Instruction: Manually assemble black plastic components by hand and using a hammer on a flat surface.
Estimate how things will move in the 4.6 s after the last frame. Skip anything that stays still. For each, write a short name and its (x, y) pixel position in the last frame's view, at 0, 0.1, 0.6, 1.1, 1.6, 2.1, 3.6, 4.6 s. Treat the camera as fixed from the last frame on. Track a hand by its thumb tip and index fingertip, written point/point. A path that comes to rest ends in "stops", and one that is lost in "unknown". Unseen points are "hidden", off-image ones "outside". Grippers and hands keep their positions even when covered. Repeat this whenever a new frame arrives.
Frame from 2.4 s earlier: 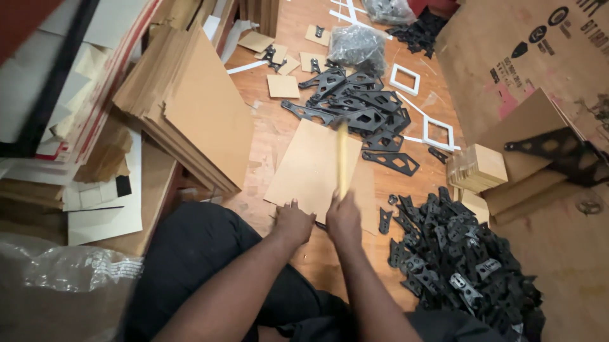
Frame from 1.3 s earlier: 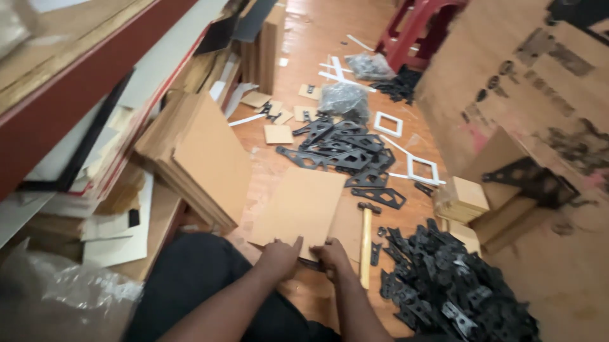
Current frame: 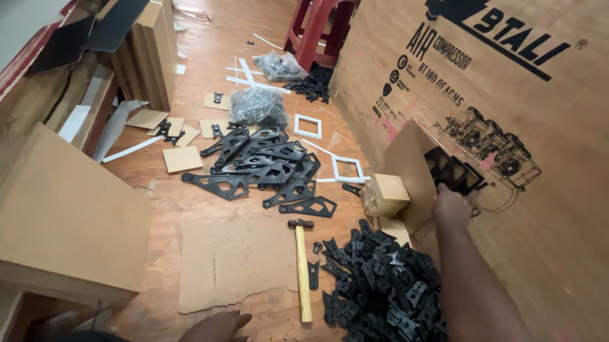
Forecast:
brown backing board: (71, 209) (71, 209) (71, 209) (71, 224) (216, 222) (221, 238) (192, 255) (192, 255)
left hand: (240, 336)/(245, 313) outside/(244, 321) (170, 281)/(169, 260) outside (97, 228)/(106, 232) (151, 236)/(147, 227) (228, 266)/(227, 260) (220, 268)/(222, 265)
right hand: (439, 196)/(441, 192) (429, 205)/(440, 198) (362, 208)/(357, 206) (325, 242)/(326, 239) (313, 262)/(313, 257) (307, 249)/(310, 251) (262, 272)/(272, 271) (240, 277)/(247, 259)

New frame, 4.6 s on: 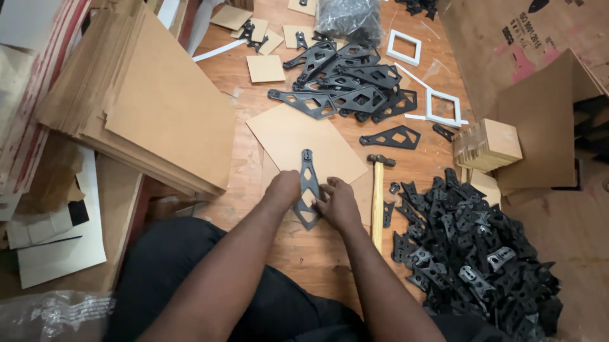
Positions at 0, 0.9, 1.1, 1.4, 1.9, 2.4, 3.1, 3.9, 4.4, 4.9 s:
black plastic stand with diamond cutouts: (308, 192) (311, 193) (312, 203) stops
left hand: (294, 189)/(295, 186) (295, 189)/(294, 185) (297, 194)/(298, 194) (299, 207)/(298, 201) (299, 204)/(301, 202) (297, 204)/(299, 202) (298, 204)/(300, 203) (313, 214)/(319, 202) (314, 223)/(317, 212) (314, 220)/(314, 217)
right hand: (314, 201)/(322, 186) (325, 208)/(328, 194) (324, 223)/(329, 216) (333, 217)/(336, 209) (332, 219)/(335, 213) (330, 220)/(333, 215) (331, 220)/(334, 214) (341, 220)/(341, 214) (349, 276)/(357, 271) (355, 275)/(364, 277)

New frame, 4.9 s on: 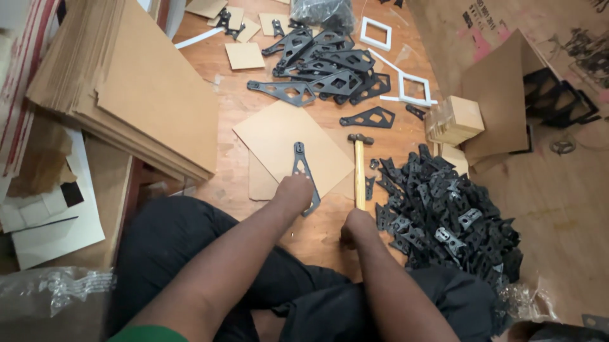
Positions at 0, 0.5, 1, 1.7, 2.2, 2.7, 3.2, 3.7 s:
right hand: (344, 243)/(352, 244) (345, 242)/(351, 233) (323, 156)/(322, 159) (298, 139)/(300, 145) (293, 142)/(298, 148) (295, 144)/(299, 147) (447, 107)/(438, 107) (496, 140)/(485, 140)

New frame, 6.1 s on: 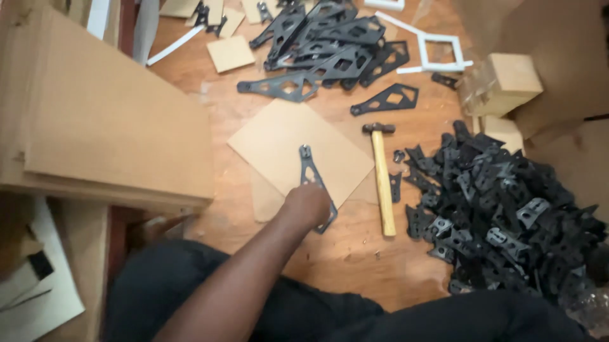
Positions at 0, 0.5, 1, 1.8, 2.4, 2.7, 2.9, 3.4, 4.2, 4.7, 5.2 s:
wooden-handled hammer: (383, 176) (383, 176) (383, 176) (373, 171) (377, 110) (320, 147) (315, 148) (308, 146) (317, 136) (317, 129) (316, 130)
black plastic stand with diamond cutouts: (312, 183) (314, 177) (311, 178) (303, 181) (294, 174) (299, 177) (298, 174) (294, 177) (295, 173) stops
left hand: (319, 204)/(317, 202) (320, 201)/(317, 200) (316, 201)/(314, 201) (315, 208)/(303, 197) (298, 209)/(296, 200) (297, 202)/(301, 175) (298, 197)/(301, 174) (298, 202)/(298, 184) (297, 203)/(302, 177) (299, 200)/(303, 174) (301, 211)/(304, 175)

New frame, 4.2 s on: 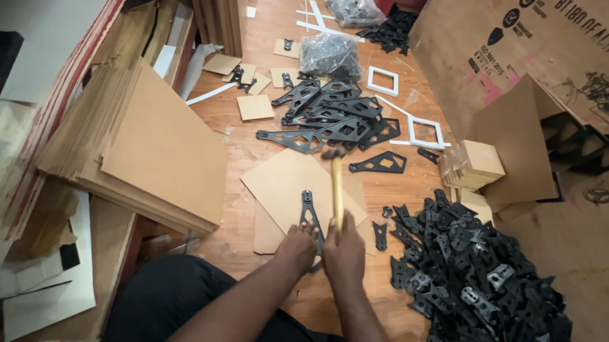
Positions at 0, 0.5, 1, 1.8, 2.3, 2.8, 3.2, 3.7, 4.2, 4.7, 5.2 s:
wooden-handled hammer: (338, 195) (339, 189) (337, 190) (345, 171) (330, 197) (378, 220) (378, 215) stops
left hand: (310, 250)/(315, 228) (311, 248)/(316, 226) (313, 258)/(318, 227) (311, 249)/(317, 227) (310, 251)/(319, 224) (305, 248)/(319, 229) (304, 221)/(306, 222) (306, 239)/(299, 229) stops
right hand: (332, 221)/(341, 211) (333, 216)/(341, 207) (330, 217)/(340, 209) (341, 199)/(348, 192) (332, 220)/(337, 214) (383, 239)/(390, 221) (354, 292)/(366, 284) (345, 225)/(344, 224) (318, 191)/(320, 193) (315, 194)/(319, 199) (352, 197)/(362, 198)

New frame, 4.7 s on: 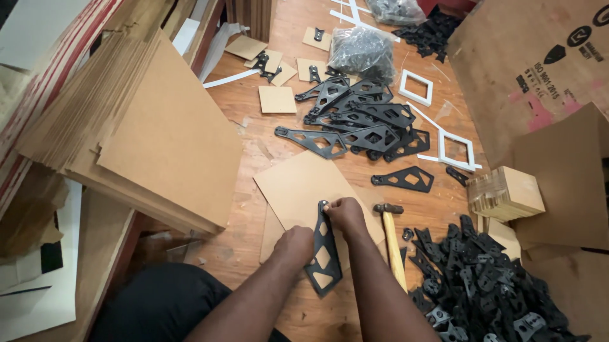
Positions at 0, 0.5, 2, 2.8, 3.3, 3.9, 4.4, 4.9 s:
wooden-handled hammer: (393, 247) (393, 247) (388, 233) outside stops
brown backing board: (312, 199) (312, 199) (312, 199) (307, 210) (313, 211) (318, 210) (343, 148) (311, 201)
black plastic stand with diamond cutouts: (323, 250) (321, 252) (319, 254) (314, 257) (312, 254) (318, 249) (382, 214) (363, 248)
left hand: (309, 257)/(306, 247) (306, 257)/(304, 248) (305, 261)/(302, 249) (277, 271)/(275, 263) (277, 277)/(270, 250) (283, 273)/(278, 253) (282, 273)/(282, 255) (257, 234)/(250, 226)
right hand: (323, 208)/(328, 213) (366, 219)/(376, 221) (366, 241)/(366, 243) (361, 240)/(376, 230) (368, 229)/(371, 234) (338, 254)/(334, 252) (400, 238)/(396, 240) (340, 281)/(328, 254)

